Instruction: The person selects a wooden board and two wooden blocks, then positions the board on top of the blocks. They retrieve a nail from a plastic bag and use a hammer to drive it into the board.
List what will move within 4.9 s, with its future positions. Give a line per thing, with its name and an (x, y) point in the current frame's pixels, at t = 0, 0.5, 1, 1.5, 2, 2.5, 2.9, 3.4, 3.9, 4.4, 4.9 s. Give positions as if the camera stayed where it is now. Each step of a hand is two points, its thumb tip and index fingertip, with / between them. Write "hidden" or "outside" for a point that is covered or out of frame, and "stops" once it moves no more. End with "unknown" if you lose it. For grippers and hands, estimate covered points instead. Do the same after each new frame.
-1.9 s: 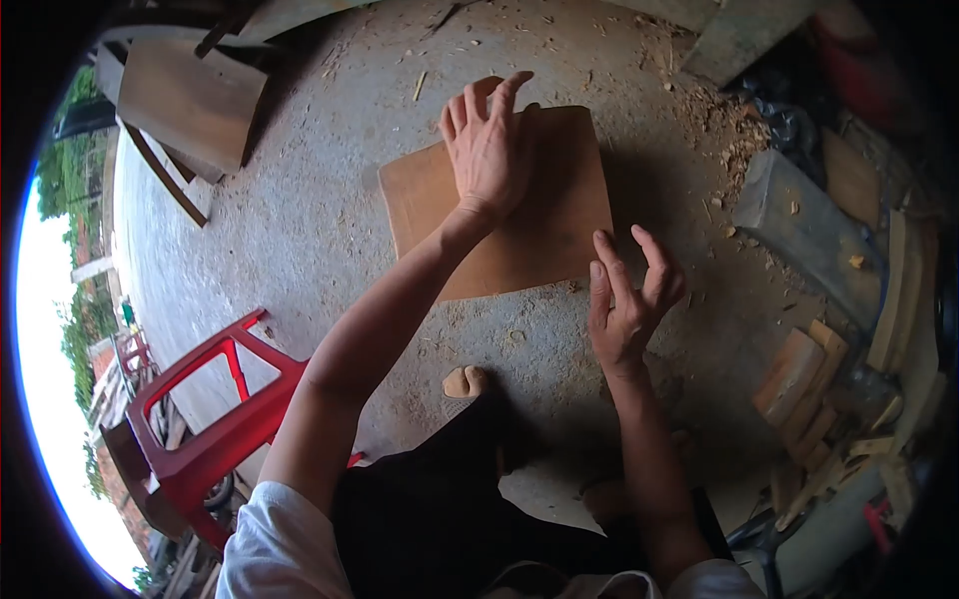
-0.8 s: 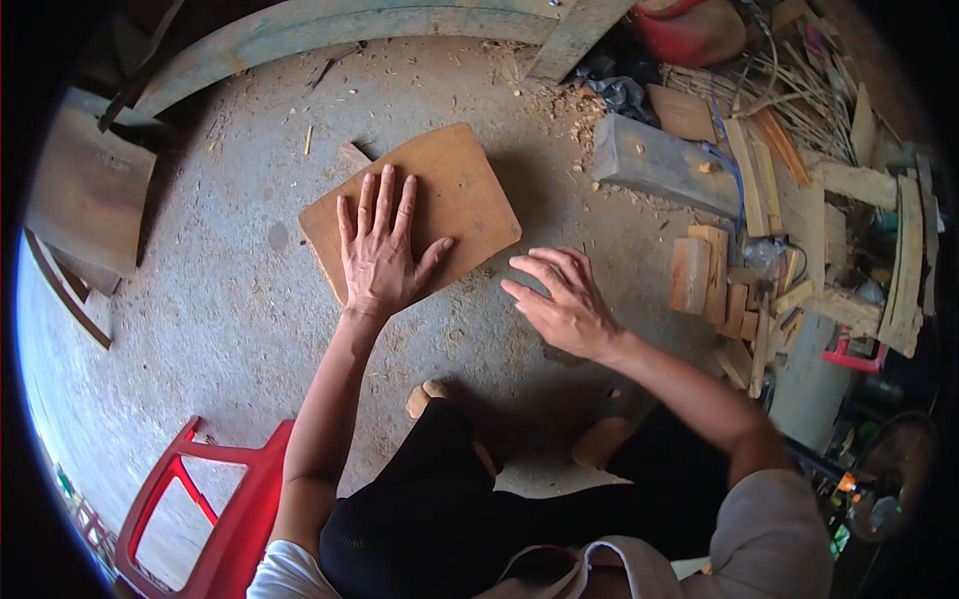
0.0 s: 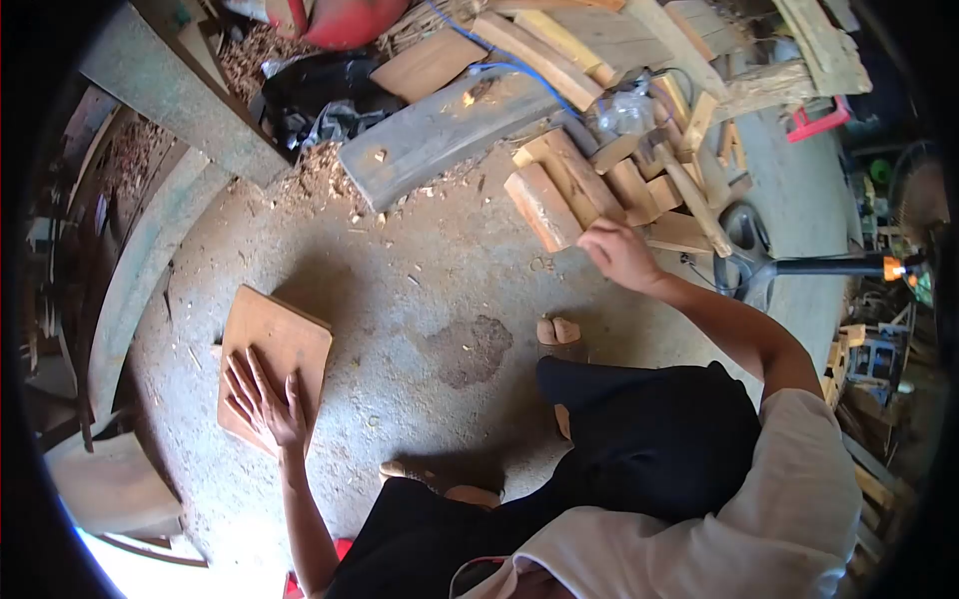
small metal nail: hidden hidden hidden (408, 309) (286, 298) (308, 311) (311, 315) (312, 312) (261, 291) stops
left hand: (290, 374)/(245, 351) (292, 373)/(248, 347) (402, 319)/(403, 302) (399, 320)/(407, 314) (281, 308)/(283, 296) (301, 313)/(306, 301) (302, 321)/(309, 308) (301, 321)/(310, 306) (254, 297)/(255, 289) (258, 295)/(265, 282) (257, 295)/(262, 283)
right hand: (587, 249)/(582, 247) (543, 206)/(542, 202) (417, 281)/(422, 277) (414, 306)/(414, 300) (461, 282)/(458, 277) (464, 270)/(460, 269) (443, 283)/(439, 282) (439, 287)/(436, 285) (424, 287)/(420, 285) (417, 290)/(416, 289) (280, 289)/(274, 287)

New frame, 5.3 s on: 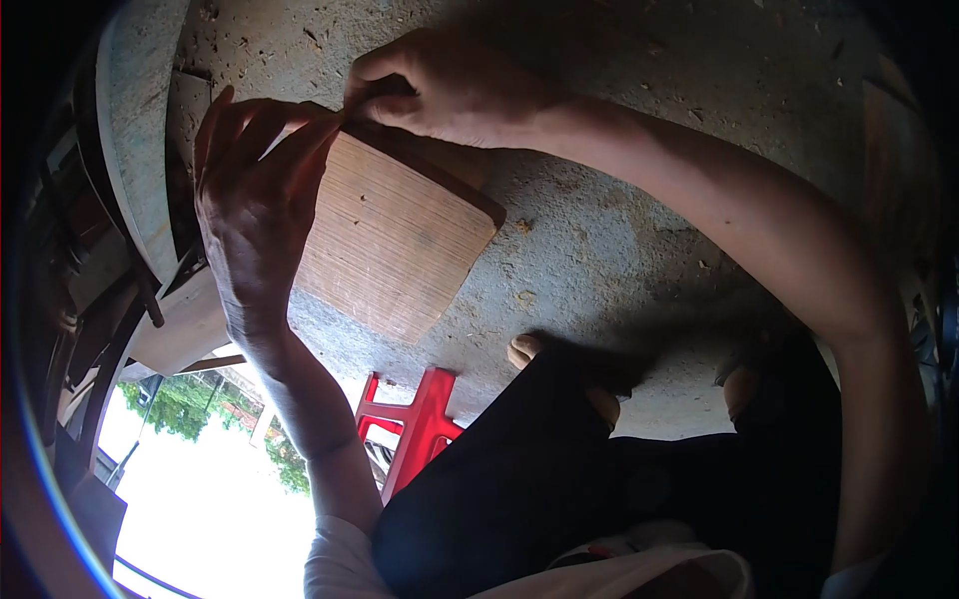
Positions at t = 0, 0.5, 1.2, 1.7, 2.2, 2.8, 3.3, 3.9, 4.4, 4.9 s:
small metal nail: (346, 120) (346, 119) (359, 119) (354, 118) (345, 120) (353, 193) hidden hidden hidden hidden
left hand: (323, 136)/(334, 112) (326, 149)/(340, 118) (337, 149)/(341, 120) (340, 149)/(340, 120) (338, 147)/(332, 120) (358, 213)/(343, 202) (380, 314)/(388, 306) (369, 308)/(368, 293) (295, 195)/(288, 186) (301, 174)/(294, 169)
right hand: (361, 115)/(354, 109) (365, 118)/(338, 102) (395, 113)/(377, 98) (380, 115)/(371, 102) (376, 122)/(372, 107) (376, 190)/(348, 181) (639, 360)/(616, 347) unknown

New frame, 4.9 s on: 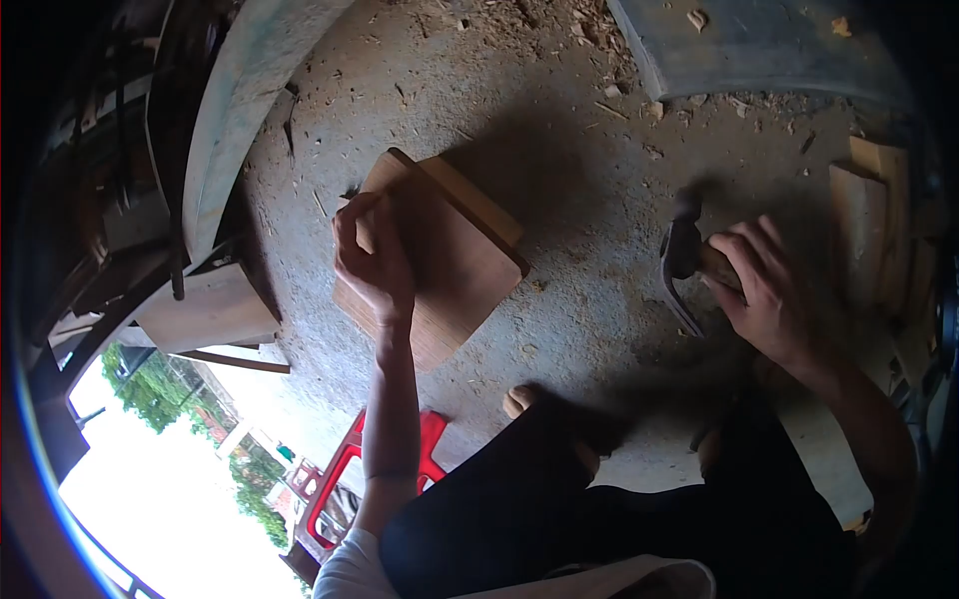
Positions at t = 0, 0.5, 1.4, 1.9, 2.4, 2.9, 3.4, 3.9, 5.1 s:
claw hammer with wooden handle: (698, 261) (680, 244) (675, 251) (675, 250) (681, 252) (674, 269) stops
left hand: (378, 203)/(374, 197) (383, 203)/(377, 196) (387, 203)/(379, 195) (382, 200)/(375, 192) (382, 202)/(375, 196) (381, 200)/(375, 194) (386, 204)/(377, 197) (436, 268)/(429, 258) (468, 263)/(463, 249)
right hand: (721, 281)/(720, 242) (706, 270)/(701, 232) (704, 268)/(696, 229) (702, 266)/(693, 231) (701, 269)/(695, 233) (583, 190)/(567, 167) (486, 121)/(458, 106) (589, 296)/(599, 267) (618, 374)/(621, 376)

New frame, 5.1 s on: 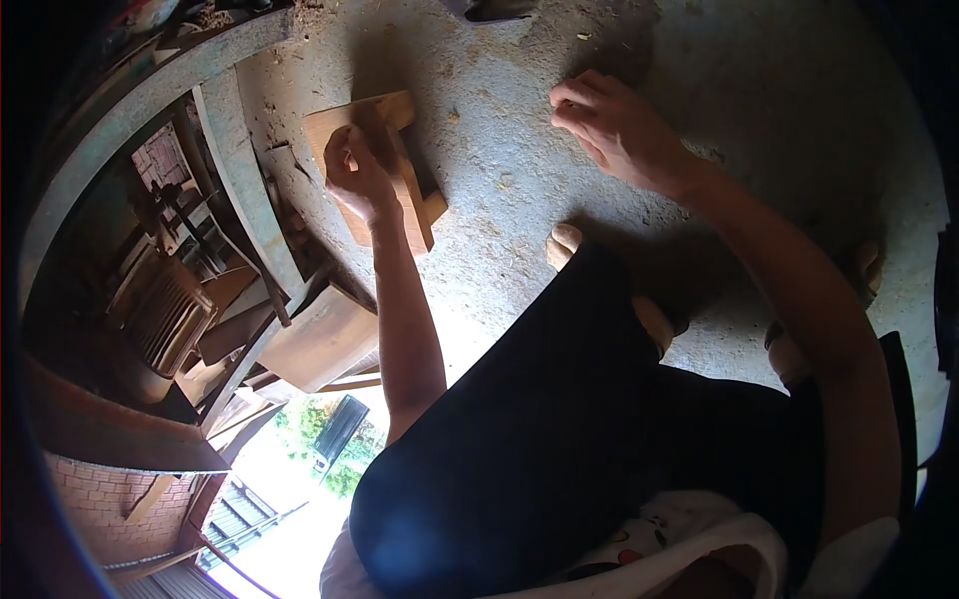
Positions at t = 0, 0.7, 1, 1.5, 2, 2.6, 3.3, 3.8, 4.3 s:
claw hammer with wooden handle: (491, 9) (491, 9) (491, 9) (491, 9) (491, 9) outside (324, 105) (304, 141) (300, 146)
right hand: (575, 131)/(564, 124) (575, 134)/(565, 124) (579, 131)/(558, 120) (577, 129)/(554, 121) (487, 10)/(454, 0) outside (333, 133)/(323, 112) (317, 158)/(313, 142) (314, 162)/(309, 144)

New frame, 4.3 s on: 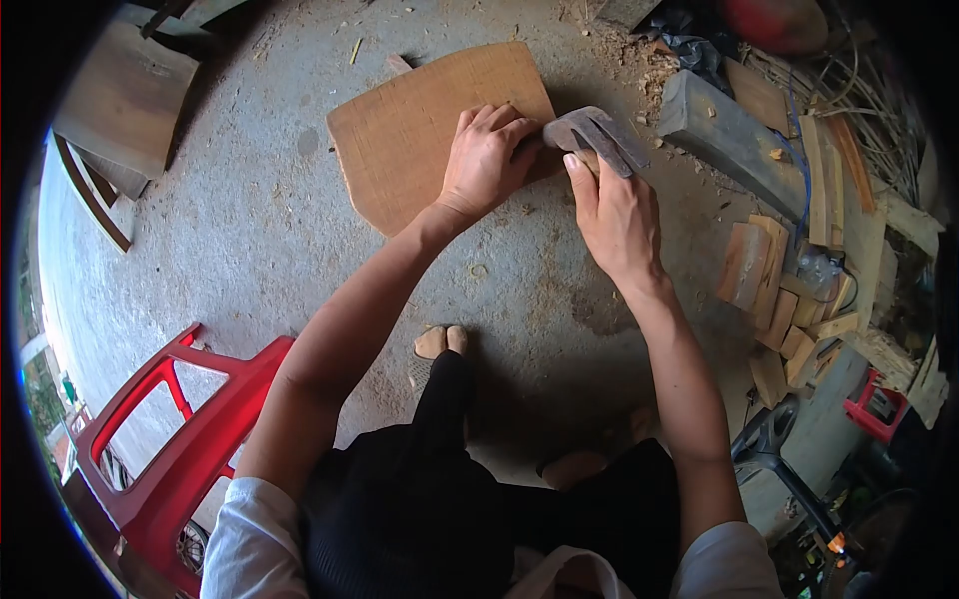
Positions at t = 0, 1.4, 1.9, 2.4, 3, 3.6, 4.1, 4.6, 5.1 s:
claw hammer with wooden handle: (595, 144) (601, 143) (595, 137) (600, 135) (609, 139) (599, 137) (598, 122) (582, 142) (621, 138)

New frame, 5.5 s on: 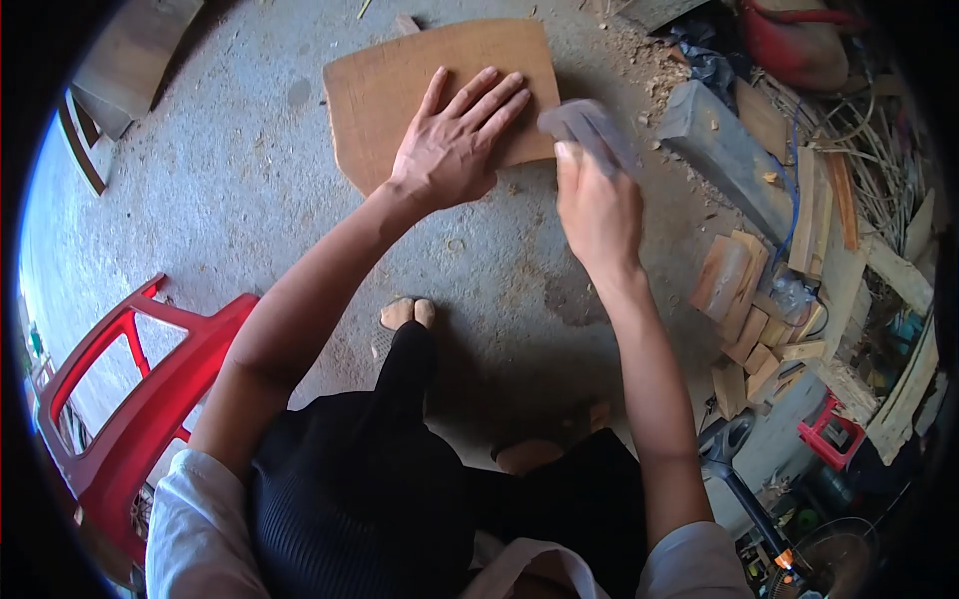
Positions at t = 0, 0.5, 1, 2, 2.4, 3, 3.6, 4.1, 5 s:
claw hammer with wooden handle: (590, 135) (623, 121) (582, 128) (618, 111) (645, 170) (630, 235) stops
brown wooden board: (435, 106) (435, 106) (435, 106) (435, 106) (435, 106) (435, 106) (435, 106) (433, 108) (454, 131)
left hand: (485, 162)/(527, 89) (486, 161)/(522, 88) (484, 159)/(524, 88) (482, 161)/(525, 86) (490, 145)/(543, 101) (487, 144)/(550, 115) (502, 168)/(536, 115) (509, 10)/(480, 26) (541, 40)/(495, 54)
right hand: (576, 141)/(589, 138) (576, 140)/(590, 138) (561, 139)/(576, 138) (585, 128)/(595, 126) (646, 179)/(659, 173) (605, 206)/(635, 181) (522, 153)/(559, 131) (511, 156)/(550, 129) (512, 171)/(556, 149)

